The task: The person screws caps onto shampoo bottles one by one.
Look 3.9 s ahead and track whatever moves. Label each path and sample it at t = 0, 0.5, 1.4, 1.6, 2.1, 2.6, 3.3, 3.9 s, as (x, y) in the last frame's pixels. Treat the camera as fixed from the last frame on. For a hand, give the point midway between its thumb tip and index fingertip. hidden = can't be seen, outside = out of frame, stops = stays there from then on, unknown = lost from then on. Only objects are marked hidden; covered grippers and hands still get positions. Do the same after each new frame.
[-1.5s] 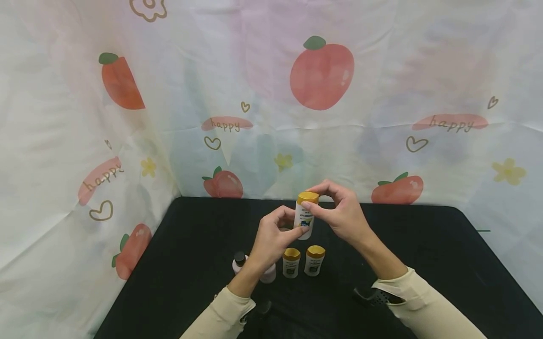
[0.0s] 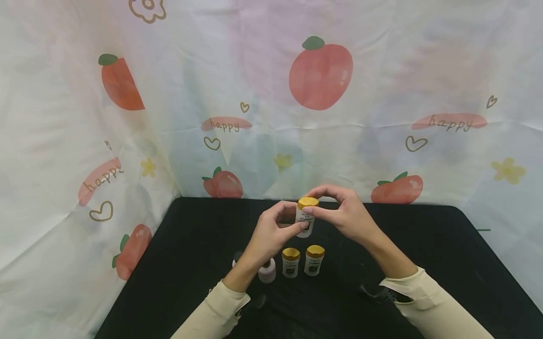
white bottle with gold cap: (305, 218) (311, 220) (328, 225) (331, 231) (337, 237) (337, 246) (335, 256) (335, 258)
left hand: (314, 215) (321, 217) (338, 221) (341, 227) (347, 233) (347, 242) (344, 250) (343, 253)
right hand: (315, 206) (320, 208) (338, 214) (341, 219) (348, 226) (348, 235) (346, 245) (345, 247)

